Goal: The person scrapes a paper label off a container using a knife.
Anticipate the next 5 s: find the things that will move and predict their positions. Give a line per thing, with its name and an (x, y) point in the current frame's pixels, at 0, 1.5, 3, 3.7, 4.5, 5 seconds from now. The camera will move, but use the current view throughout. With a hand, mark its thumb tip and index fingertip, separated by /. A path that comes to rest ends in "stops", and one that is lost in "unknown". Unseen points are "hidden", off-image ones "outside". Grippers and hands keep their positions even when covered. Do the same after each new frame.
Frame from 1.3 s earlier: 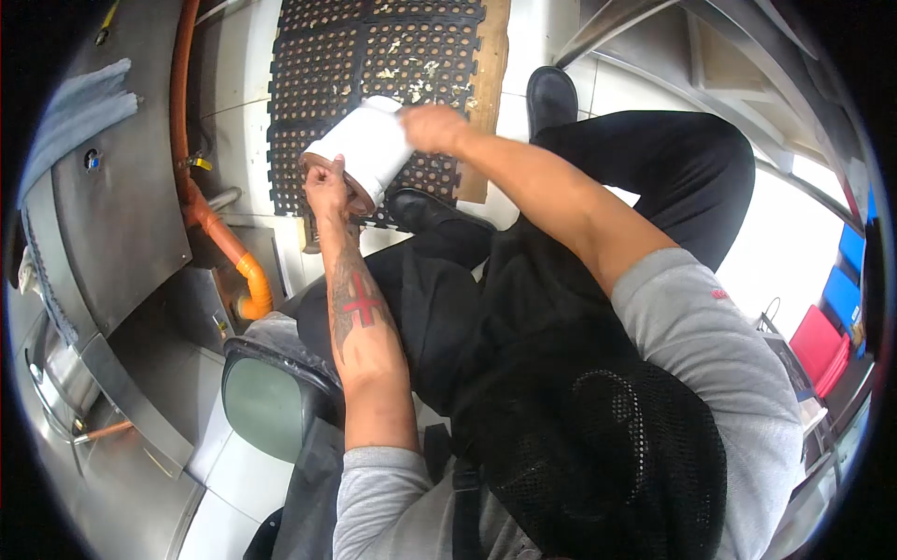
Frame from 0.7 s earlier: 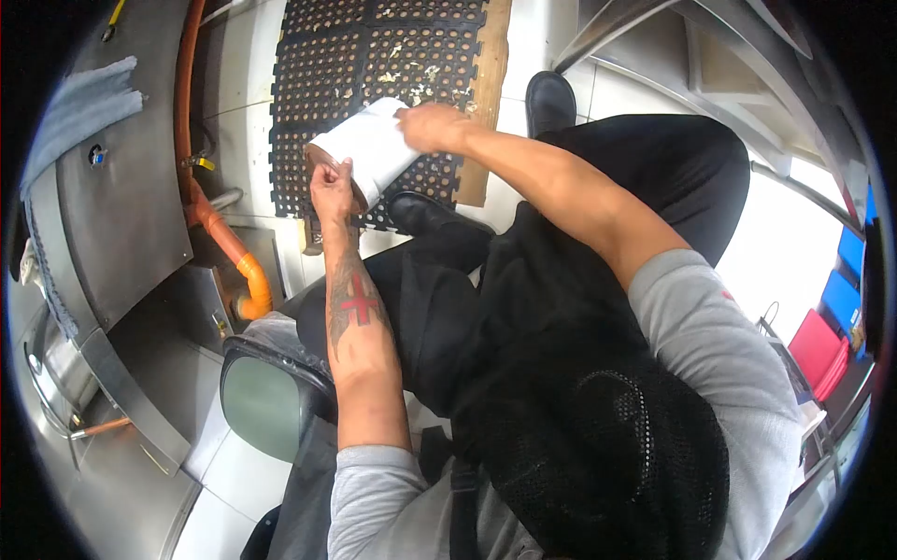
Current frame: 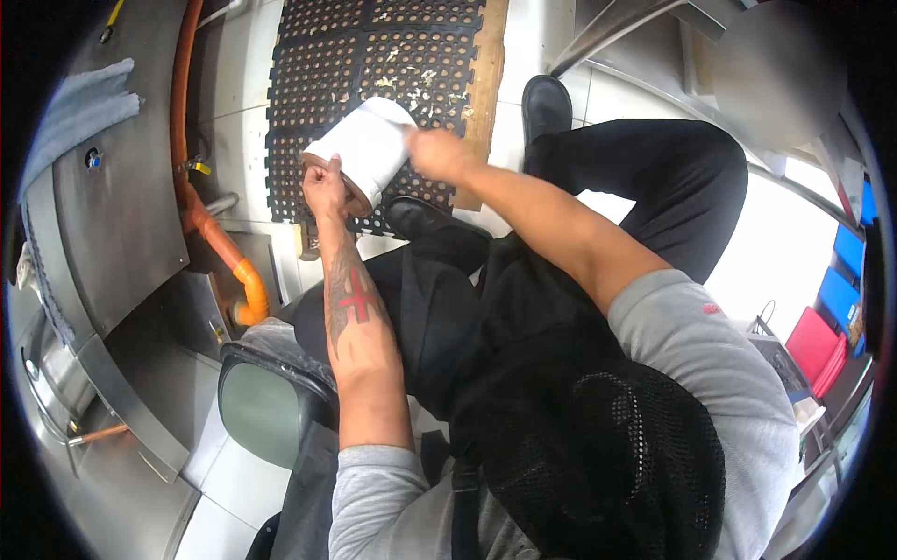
white plastic tub with brown interior: (360, 154) (374, 211) (484, 366) stops
yellow-handled kitchen knife: (405, 129) (486, 120) (576, 237) (559, 220) (536, 246) (541, 234)
left hand: (337, 151)/(331, 173) (345, 134)/(344, 130) (484, 255)/(481, 221) (405, 213)/(406, 207) (444, 247)/(441, 228) (388, 243)/(390, 236)
right hand: (410, 148)/(408, 136) (508, 144)/(531, 122) (621, 264)/(641, 231) (610, 248)/(619, 216) (592, 255)/(605, 229) (597, 252)/(610, 225)

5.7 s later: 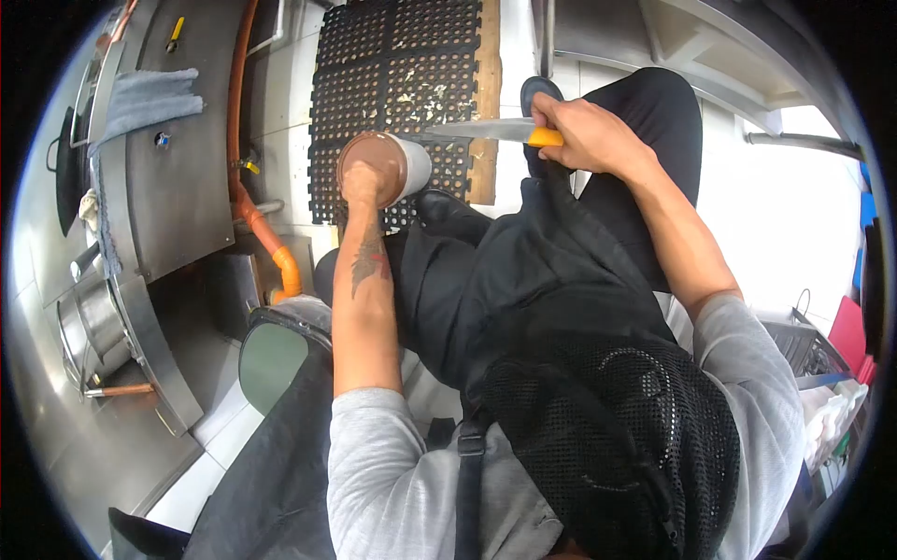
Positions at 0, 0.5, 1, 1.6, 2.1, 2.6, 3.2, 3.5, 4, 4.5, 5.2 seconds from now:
white plastic tub with brown interior: (383, 168) (389, 151) (372, 148) (363, 138) (360, 139) (362, 140) (360, 135) (361, 134) (359, 140) (361, 137) (355, 131)
yellow-handled kitchen knife: (513, 130) (418, 104) (410, 136) (385, 151) (385, 146) (400, 130) (397, 150) (399, 134) (410, 141) (397, 133) (408, 129)
left hand: (387, 167)/(364, 166) (390, 152)/(376, 162) (376, 160)/(367, 174) (357, 159)/(355, 169) (358, 157)/(354, 167) (360, 160)/(354, 172) (354, 155)/(351, 165) (353, 154)/(350, 163) (338, 153)/(346, 163) (335, 162)/(344, 169) (351, 150)/(346, 161)
right hand: (551, 146)/(553, 117) (427, 114)/(426, 107) (426, 142)/(428, 135) (395, 151)/(399, 149) (393, 143)/(397, 142) (403, 126)/(401, 125) (402, 137)/(401, 137) (404, 132)/(400, 130) (416, 138)/(415, 136) (403, 132)/(399, 129) (406, 127)/(408, 119)

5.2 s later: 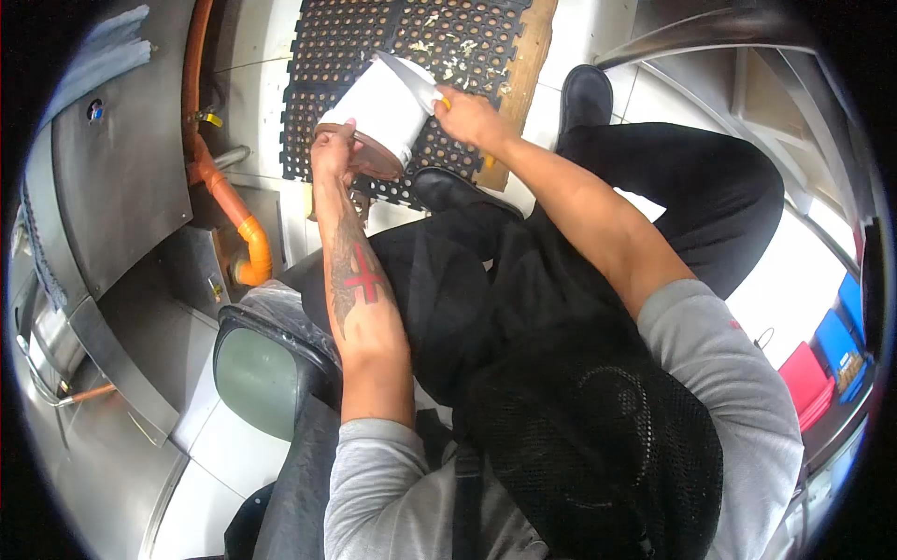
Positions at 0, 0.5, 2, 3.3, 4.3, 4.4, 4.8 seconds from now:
white plastic tub with brown interior: (378, 113) (374, 112) (375, 111) (372, 104) (382, 119) (381, 121) (371, 131)
yellow-handled kitchen knife: (435, 101) (422, 88) (401, 109) (449, 94) (413, 113) (416, 118) (517, 149)
left hand: (352, 117)/(344, 131) (347, 116)/(341, 128) (353, 110)/(343, 122) (367, 107)/(339, 125) (370, 118)/(351, 140) (367, 118)/(350, 140) (351, 118)/(338, 128)
right hand: (435, 101)/(435, 86) (419, 93)/(416, 79) (406, 111)/(396, 89) (453, 111)/(454, 84) (436, 125)/(429, 112) (442, 132)/(437, 119) (500, 141)/(512, 130)

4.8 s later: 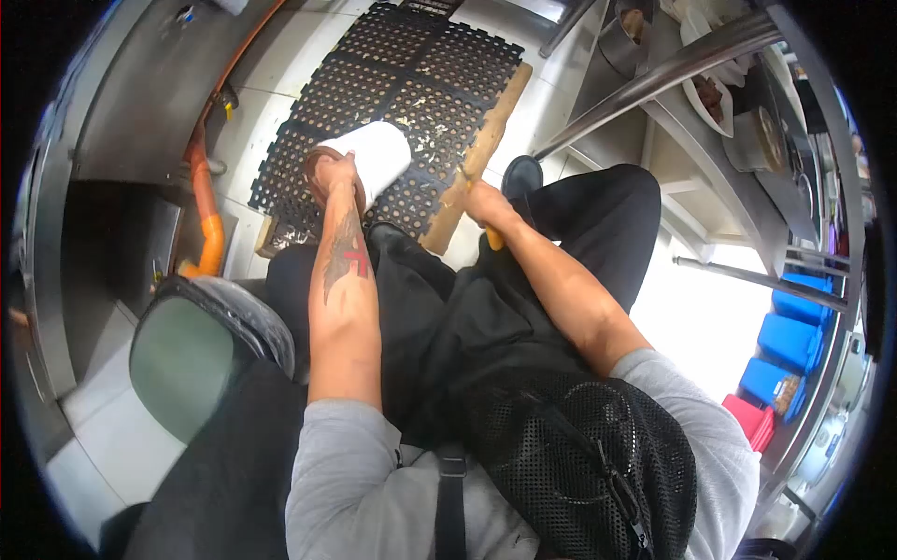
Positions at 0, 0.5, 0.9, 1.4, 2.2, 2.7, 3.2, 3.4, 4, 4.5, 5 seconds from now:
white plastic tub with brown interior: (359, 165) (320, 200) (360, 175) (367, 164) (376, 160) (372, 160) (369, 160) (369, 161) (365, 163) (369, 161) (372, 159)
yellow-handled kitchen knife: (474, 193) (484, 142) (473, 129) (390, 160) (395, 164) (406, 159) (417, 161) (420, 160) (412, 175) (424, 148) (397, 150)
left hand: (350, 147)/(333, 155) (332, 174)/(316, 168) (372, 157)/(353, 154) (354, 159)/(340, 169) (359, 153)/(345, 163) (351, 148)/(343, 159) (343, 144)/(341, 156) (342, 144)/(339, 156) (339, 146)/(337, 155) (349, 152)/(337, 166) (360, 154)/(343, 165)
right hand: (464, 183)/(472, 180) (476, 151)/(476, 138) (465, 134)/(469, 135) (397, 169)/(394, 159) (404, 167)/(399, 161) (408, 170)/(404, 164) (417, 172)/(413, 163) (417, 178)/(414, 168) (420, 185)/(419, 173) (425, 155)/(424, 153) (404, 153)/(402, 150)

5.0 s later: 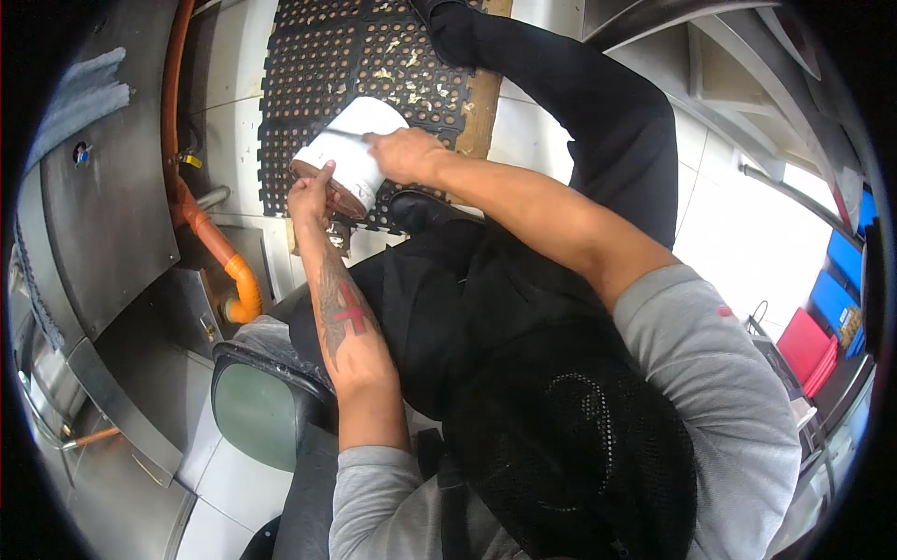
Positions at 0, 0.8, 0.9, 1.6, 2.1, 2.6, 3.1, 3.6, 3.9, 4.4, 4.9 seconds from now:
yellow-handled kitchen knife: (371, 139) (372, 157) (377, 153) (386, 147) (392, 129) (382, 143) (416, 107) (373, 176) (372, 176) (371, 169) (397, 135)
left hand: (334, 157)/(321, 177) (315, 151)/(291, 159) (312, 150)/(293, 159) (301, 145)/(315, 163) (315, 146)/(295, 153) (310, 147)/(305, 153) (308, 149)/(300, 162) (306, 160)/(312, 172) (305, 160)/(312, 172) (306, 153)/(314, 166) (308, 153)/(316, 167)
right hand: (380, 142)/(379, 134) (385, 164)/(379, 146) (391, 163)/(385, 142) (396, 151)/(390, 135) (400, 141)/(395, 130) (395, 153)/(390, 140) (418, 115)/(423, 107) (392, 179)/(379, 163) (388, 180)/(381, 163) (398, 172)/(389, 155) (409, 144)/(404, 129)

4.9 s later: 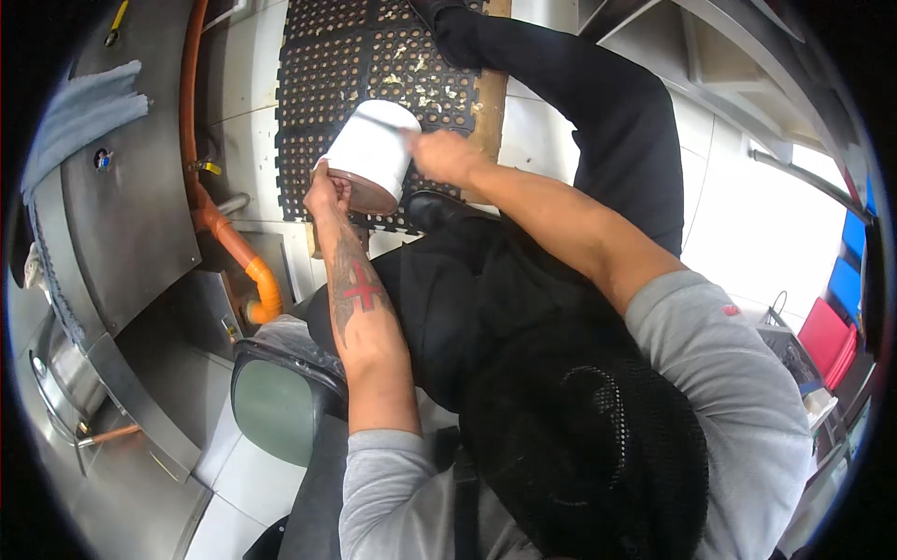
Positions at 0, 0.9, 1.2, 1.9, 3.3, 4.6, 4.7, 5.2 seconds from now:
white plastic tub with brown interior: (369, 157) (371, 156) (368, 158) (367, 158) (363, 157) (408, 182) (417, 183) (415, 177)
yellow-handled kitchen knife: (408, 134) (420, 108) (403, 127) (413, 119) (394, 127) (472, 148) (483, 154) (443, 186)
left hand: (324, 156)/(332, 169) (326, 154)/(332, 166) (327, 155)/(334, 166) (324, 155)/(327, 163) (311, 180)/(326, 192) (386, 171)/(333, 193) (390, 169)/(347, 188) (360, 163)/(362, 186)
right hand: (419, 143)/(414, 129) (420, 123)/(418, 117) (420, 140)/(412, 134) (419, 131)/(416, 124) (406, 137)/(396, 125) (474, 154)/(476, 150) (491, 169)/(490, 165) (452, 187)/(447, 173)

